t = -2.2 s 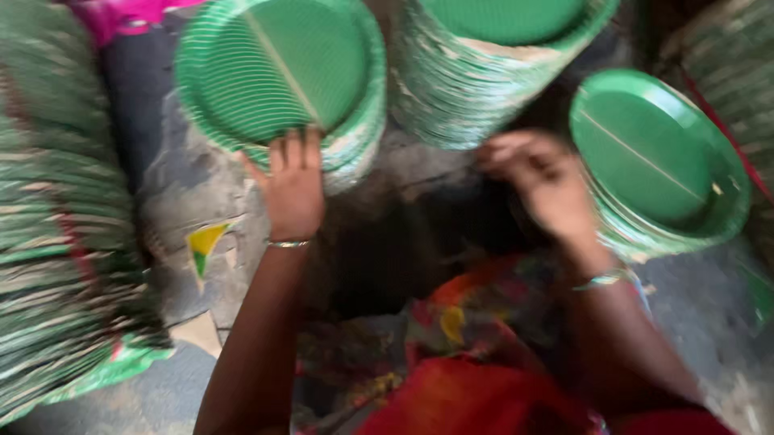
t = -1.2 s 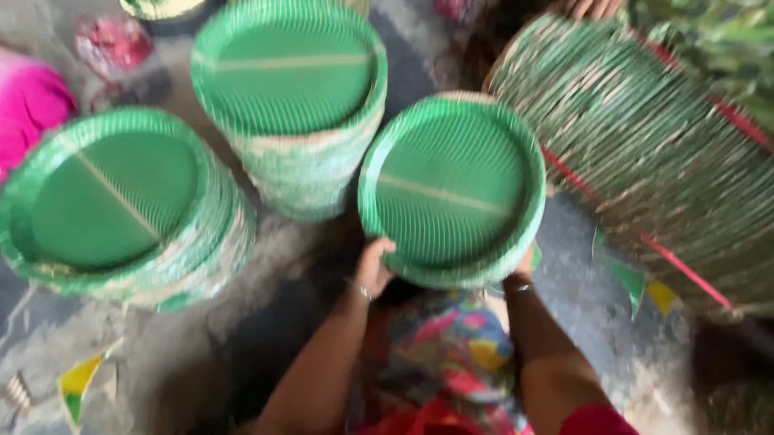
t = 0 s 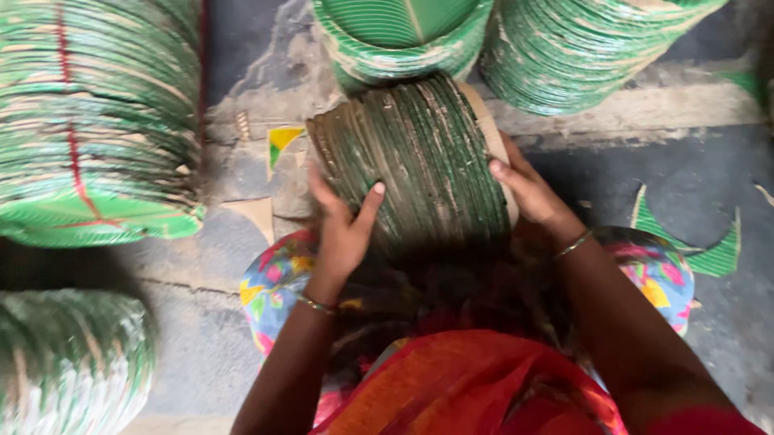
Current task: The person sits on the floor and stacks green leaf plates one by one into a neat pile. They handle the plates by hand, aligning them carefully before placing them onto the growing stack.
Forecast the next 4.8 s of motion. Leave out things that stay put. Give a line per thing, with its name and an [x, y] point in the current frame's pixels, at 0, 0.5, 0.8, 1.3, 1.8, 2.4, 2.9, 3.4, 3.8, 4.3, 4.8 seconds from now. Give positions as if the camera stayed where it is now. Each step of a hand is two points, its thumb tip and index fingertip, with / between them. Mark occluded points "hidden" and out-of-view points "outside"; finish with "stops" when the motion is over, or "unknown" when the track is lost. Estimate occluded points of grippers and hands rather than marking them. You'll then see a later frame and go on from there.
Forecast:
stack of green leaf plates: [414, 169] [428, 161] [429, 160] [438, 160] [433, 163] [433, 163] [431, 164] [427, 166] stops
small bunch of green leaf plates: hidden hidden [515, 140] [522, 141] [509, 131] [511, 123] [512, 121] [499, 126] [501, 125] [505, 121] [501, 118]
left hand: [376, 186]/[306, 160] [472, 188]/[490, 128] [471, 198]/[488, 139] [472, 195]/[493, 142] [470, 196]/[484, 137] [467, 191]/[464, 127] [464, 192]/[462, 128] [460, 188]/[460, 125] [460, 188]/[462, 129] [456, 183]/[455, 125] [458, 182]/[462, 126]
right hand: [494, 163]/[485, 131] [505, 198]/[509, 131] [534, 187]/[546, 125] [537, 170]/[538, 146] [550, 171]/[532, 143] [514, 191]/[523, 142] [505, 205]/[528, 136] [535, 183]/[515, 148] [525, 181]/[523, 136] [495, 207]/[514, 141] [506, 188]/[499, 158]

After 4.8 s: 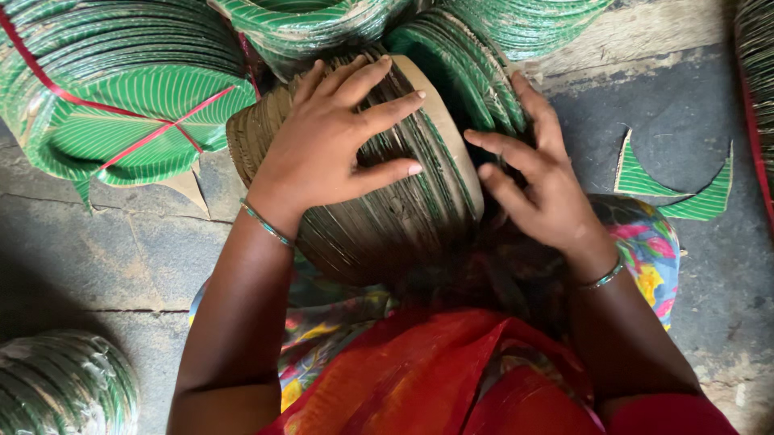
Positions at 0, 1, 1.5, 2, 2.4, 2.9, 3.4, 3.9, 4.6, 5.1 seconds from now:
stack of green leaf plates: [359, 173] [349, 175] [348, 176] [341, 177] [332, 179] [325, 170] [352, 158] [364, 156] stops
small bunch of green leaf plates: [469, 82] [462, 93] [459, 96] [469, 91] [649, 45] outside hidden hidden hidden hidden
left hand: [418, 172]/[419, 99] [414, 172]/[398, 80] [416, 168]/[388, 67] [404, 160]/[379, 89] [388, 151]/[368, 91] [389, 147]/[367, 91] [390, 103]/[374, 40] [401, 110]/[392, 46] [406, 108]/[390, 43] [408, 108]/[390, 44]
right hand: [479, 169]/[468, 135] [489, 174]/[468, 143] [481, 168]/[460, 139] [497, 151]/[516, 81] [758, 57]/outside outside [461, 176]/[454, 105] [459, 182]/[459, 129] [463, 173]/[458, 131] [465, 167]/[447, 150]

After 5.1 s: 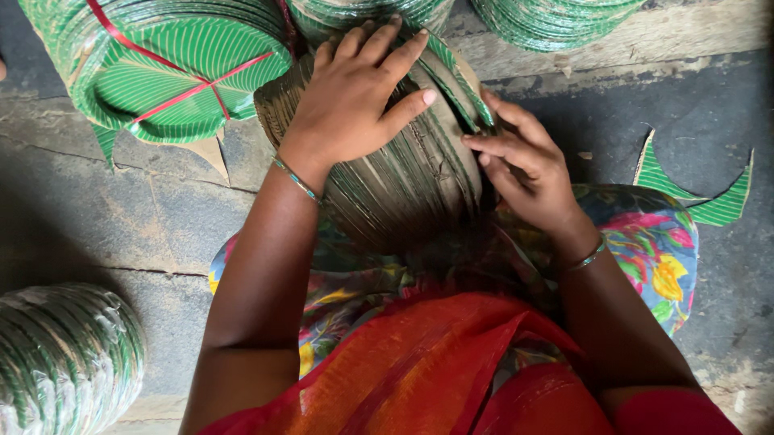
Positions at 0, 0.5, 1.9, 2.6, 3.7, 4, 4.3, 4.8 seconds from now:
left hand: [431, 96]/[419, 32] [432, 101]/[417, 35] [431, 93]/[410, 20] [426, 95]/[408, 21] [413, 108]/[401, 25] [420, 100]/[404, 19] [428, 92]/[403, 21] [427, 90]/[402, 18]
right hand: [480, 159]/[466, 140] [459, 189]/[466, 138] [466, 170]/[458, 132] [452, 179]/[455, 136] [472, 163]/[469, 126] [464, 164]/[457, 141] [436, 184]/[454, 137] [449, 174]/[443, 149]

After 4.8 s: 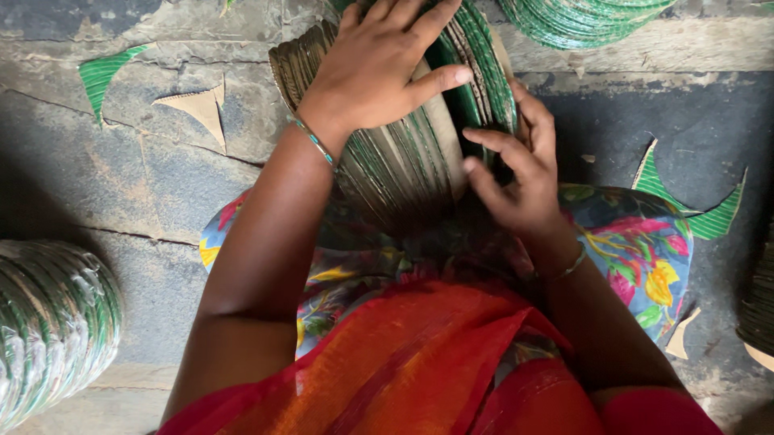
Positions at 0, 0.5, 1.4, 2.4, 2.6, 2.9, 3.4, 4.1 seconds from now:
left hand: [463, 75]/outside [463, 71]/outside [466, 74]/outside [401, 150]/[303, 78] [401, 150]/[316, 81] [400, 149]/[316, 78] [397, 148]/[324, 79] [396, 146]/[329, 79]
right hand: [467, 167]/[469, 140] [455, 172]/[463, 144] [465, 159]/[450, 141] [439, 170]/[440, 139] [436, 171]/[442, 136] [441, 168]/[434, 143] [436, 179]/[433, 152] [414, 189]/[432, 154]

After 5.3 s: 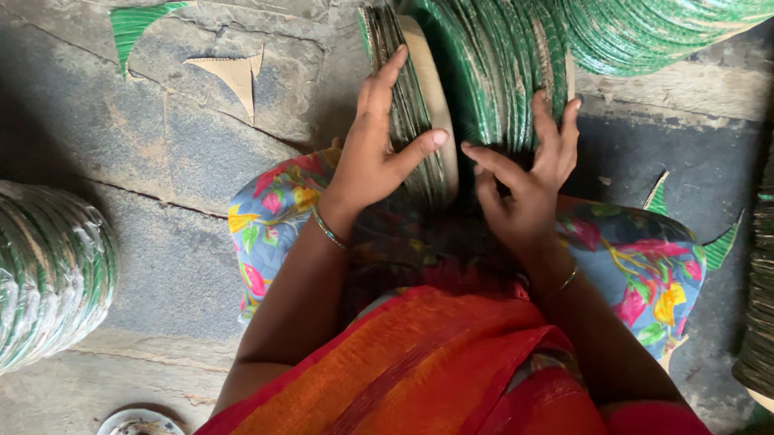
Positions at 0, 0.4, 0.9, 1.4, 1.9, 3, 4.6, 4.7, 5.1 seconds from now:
stack of green leaf plates: [466, 91] [464, 92] [463, 94] [462, 93] [464, 93] [469, 90] [525, 135] stops
left hand: [441, 136]/[398, 53] [434, 126]/[404, 52] [424, 116]/[409, 51] [421, 117]/[405, 52] [424, 113]/[407, 45] [414, 103]/[387, 37] [431, 61]/[424, 53] [438, 63]/[432, 59] [459, 67]/[449, 69]
right hand: [478, 170]/[471, 150] [479, 169]/[470, 149] [437, 195]/[466, 158] [449, 187]/[468, 160] [470, 169]/[476, 149] [453, 181]/[466, 167] outside outside outside

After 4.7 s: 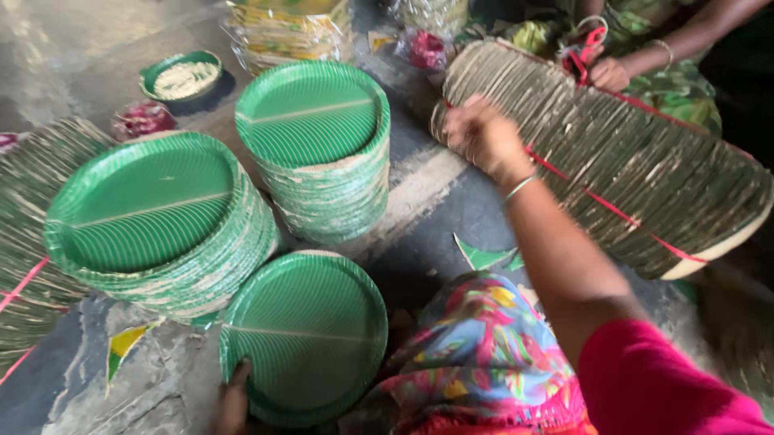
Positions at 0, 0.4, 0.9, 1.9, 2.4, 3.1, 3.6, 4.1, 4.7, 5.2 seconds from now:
short stack of green leaf plates: hidden hidden hidden hidden hidden hidden [531, 137] [458, 170] [244, 342] [239, 349]
left hand: [247, 358]/[247, 356] [254, 348]/[258, 350] [252, 348]/[258, 349] [239, 366]/[249, 359] [236, 371]/[242, 364] [266, 364]/[229, 344] [428, 185]/[410, 145] [499, 311]/[472, 223] [273, 350]/[169, 355] [263, 345]/[164, 336]
right hand: [469, 109]/[459, 112] [596, 2]/[583, 14] [583, 25]/[572, 32] [524, 174]/[522, 169] [541, 222]/[538, 215] [610, 135]/[561, 141] [647, 148]/[583, 111] [525, 221]/[485, 205] [323, 352]/[295, 296] [317, 353]/[286, 291]

